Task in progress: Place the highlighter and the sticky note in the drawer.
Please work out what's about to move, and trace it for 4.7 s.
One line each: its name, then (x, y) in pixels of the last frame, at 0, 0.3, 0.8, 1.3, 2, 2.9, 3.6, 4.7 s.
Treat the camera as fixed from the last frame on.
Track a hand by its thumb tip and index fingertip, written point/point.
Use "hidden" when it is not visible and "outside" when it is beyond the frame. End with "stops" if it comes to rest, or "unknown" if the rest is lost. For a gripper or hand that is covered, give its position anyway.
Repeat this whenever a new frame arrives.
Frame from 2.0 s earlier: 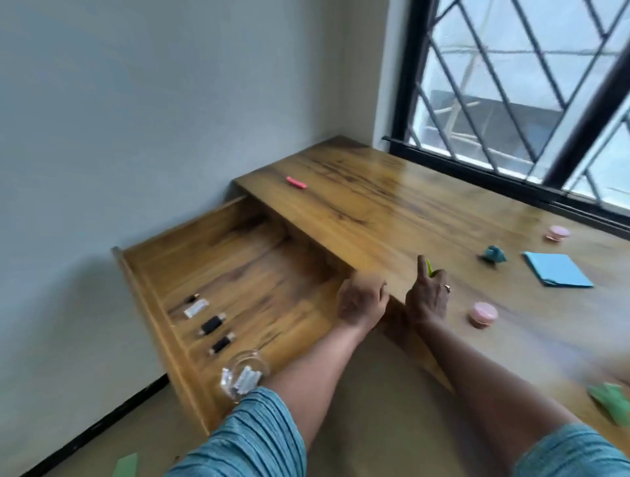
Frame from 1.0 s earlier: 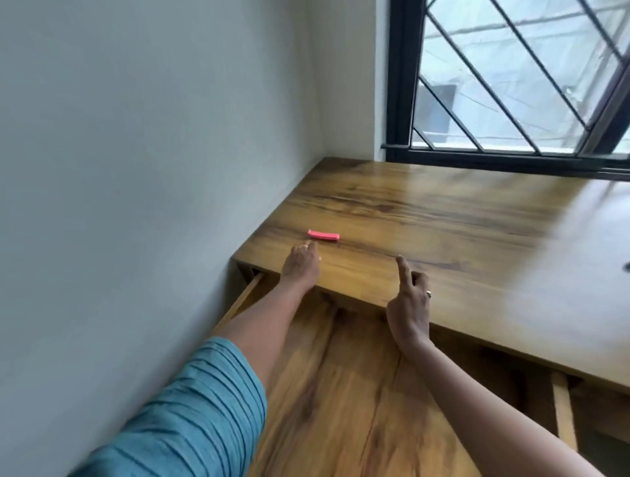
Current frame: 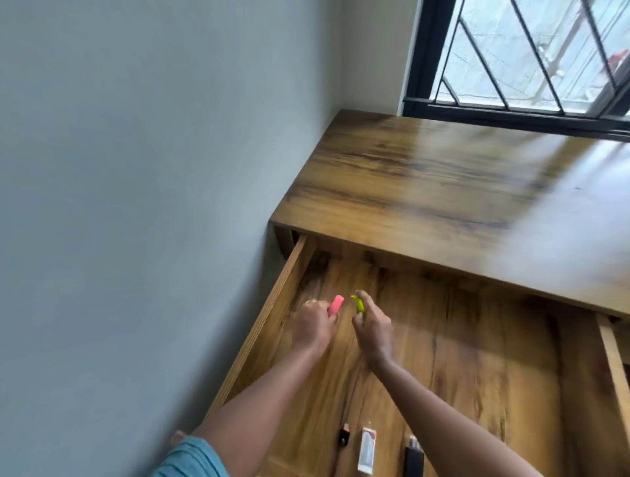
pink highlighter: (335, 306) (301, 372) (296, 400) (291, 418) stops
yellow-green highlighter: (358, 304) (326, 372) (311, 421) (309, 428) stops
left hand: (338, 309)/(330, 309) (302, 377)/(291, 379) (288, 400)/(286, 399) (292, 398)/(285, 399) (524, 438)/(511, 435) outside outside outside
right hand: (359, 315)/(358, 289) (329, 371)/(326, 353) (312, 415)/(316, 392) (319, 418)/(322, 398) (547, 460)/(530, 449) outside outside outside

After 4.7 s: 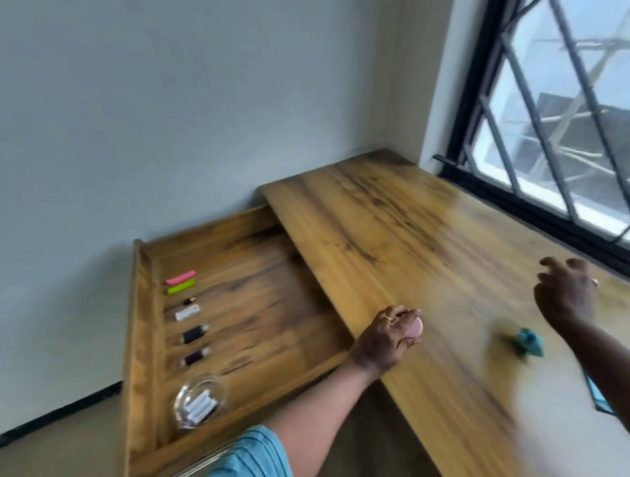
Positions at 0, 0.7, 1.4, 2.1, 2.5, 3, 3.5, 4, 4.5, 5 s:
small pink-lidded jar: (412, 328) (215, 348) (241, 335) stops
blue sticky note pad: (600, 395) (600, 395) (600, 395) (600, 395) (600, 395) (600, 395) outside (607, 383) (402, 286) (242, 276)
left hand: (424, 339)/(417, 317) (213, 360)/(220, 330) (236, 341)/(248, 322) (244, 329)/(250, 309) (353, 303)/(359, 292) (565, 385)/(561, 369) (606, 392)/(601, 389) (579, 381)/(573, 359) (375, 295)/(380, 273) (232, 295)/(233, 271)
right hand: (551, 283)/(548, 267) (241, 371)/(242, 350) (246, 360)/(252, 354) (246, 352)/(272, 337) (382, 332)/(396, 327) outside outside outside (421, 296)/(429, 288) (254, 285)/(271, 279)

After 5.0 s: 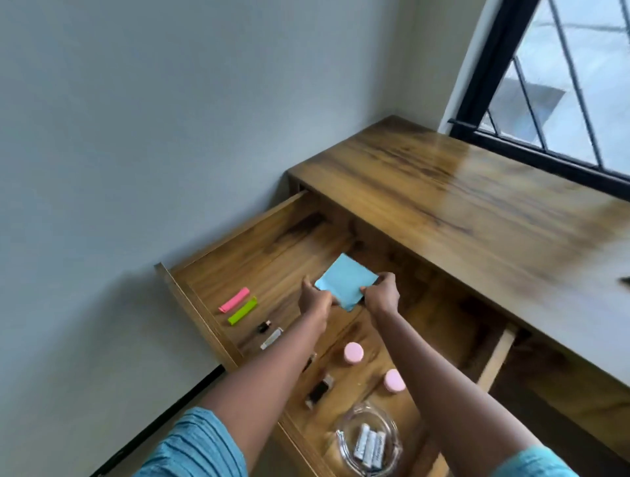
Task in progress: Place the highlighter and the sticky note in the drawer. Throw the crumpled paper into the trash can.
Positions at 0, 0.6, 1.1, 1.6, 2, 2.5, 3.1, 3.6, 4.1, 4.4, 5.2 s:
blue sticky note pad: (345, 281) (320, 306) (317, 307) (317, 307) (317, 307) (317, 307) hidden hidden hidden hidden hidden
wooden drawer: (340, 325) (340, 325) (340, 325) (337, 323) (351, 304) (381, 285) (384, 282) (393, 273) (387, 264) (373, 257) (373, 257)
left hand: (337, 306)/(313, 278) (294, 309)/(294, 302) (258, 288)/(255, 275) (196, 312)/(180, 312) (239, 285)/(217, 279) (298, 243)/(284, 242) (314, 215)/(310, 219) (348, 193)/(344, 209) (344, 207)/(339, 210) (417, 213)/(412, 193) outside
right hand: (365, 289)/(376, 277) (337, 311)/(349, 301) (295, 317)/(301, 302) (243, 389)/(239, 355) (285, 338)/(278, 322) (330, 315)/(321, 303) (345, 306)/(355, 279) (369, 273)/(363, 279) (370, 263)/(365, 261) (449, 269)/(442, 266) outside

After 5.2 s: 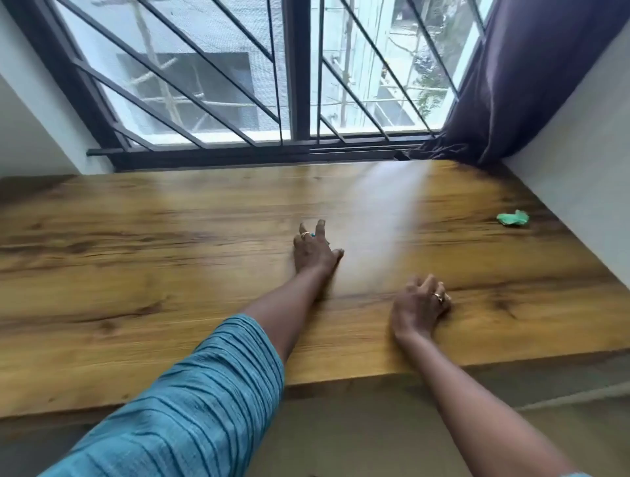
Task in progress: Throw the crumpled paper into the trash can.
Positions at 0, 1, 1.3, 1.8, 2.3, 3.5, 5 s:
crumpled teal paper: (311, 235) outside outside outside outside hidden hidden
crumpled green paper: (513, 217) hidden hidden hidden hidden hidden (474, 206)
left hand: (340, 248)/(320, 221) outside outside outside outside (112, 409)/(109, 384) (468, 209)/(461, 197)
right hand: (418, 291)/(417, 285) outside outside outside outside (163, 412)/(156, 398) (474, 207)/(470, 205)

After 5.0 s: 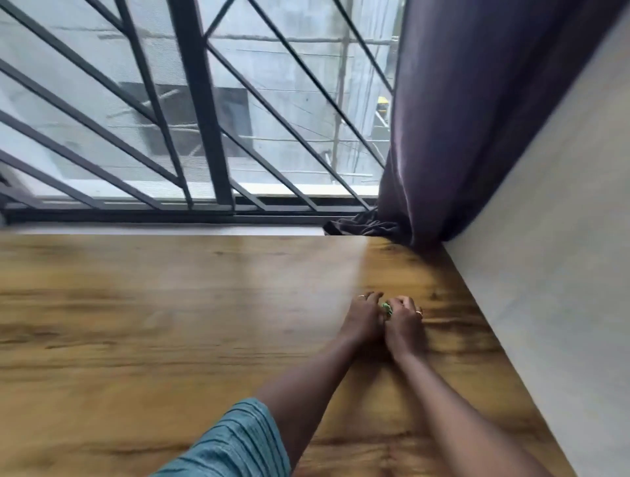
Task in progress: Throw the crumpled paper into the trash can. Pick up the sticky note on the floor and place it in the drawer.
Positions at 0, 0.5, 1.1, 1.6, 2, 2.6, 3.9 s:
crumpled green paper: (387, 309) (210, 321) outside outside outside hidden hidden
left hand: (377, 315)/(376, 294) (205, 333)/(205, 306) outside outside outside outside outside
right hand: (388, 309)/(387, 303) (216, 333)/(209, 310) outside outside outside outside outside

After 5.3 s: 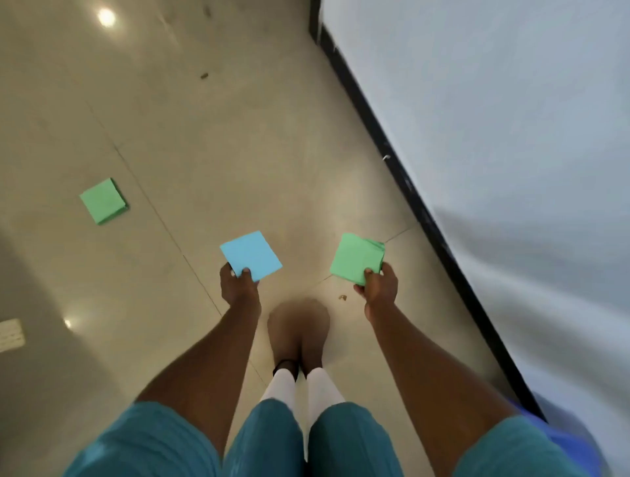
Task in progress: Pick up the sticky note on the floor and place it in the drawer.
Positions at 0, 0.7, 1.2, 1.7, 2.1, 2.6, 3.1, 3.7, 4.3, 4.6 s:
blue sticky note: (251, 257) (448, 417) hidden hidden hidden hidden hidden hidden hidden hidden
green sticky note: (357, 259) outside hidden hidden hidden hidden hidden hidden hidden hidden
left hand: (262, 290)/(254, 284) outside/(406, 418) unknown
right hand: (369, 273)/(369, 265) outside unknown

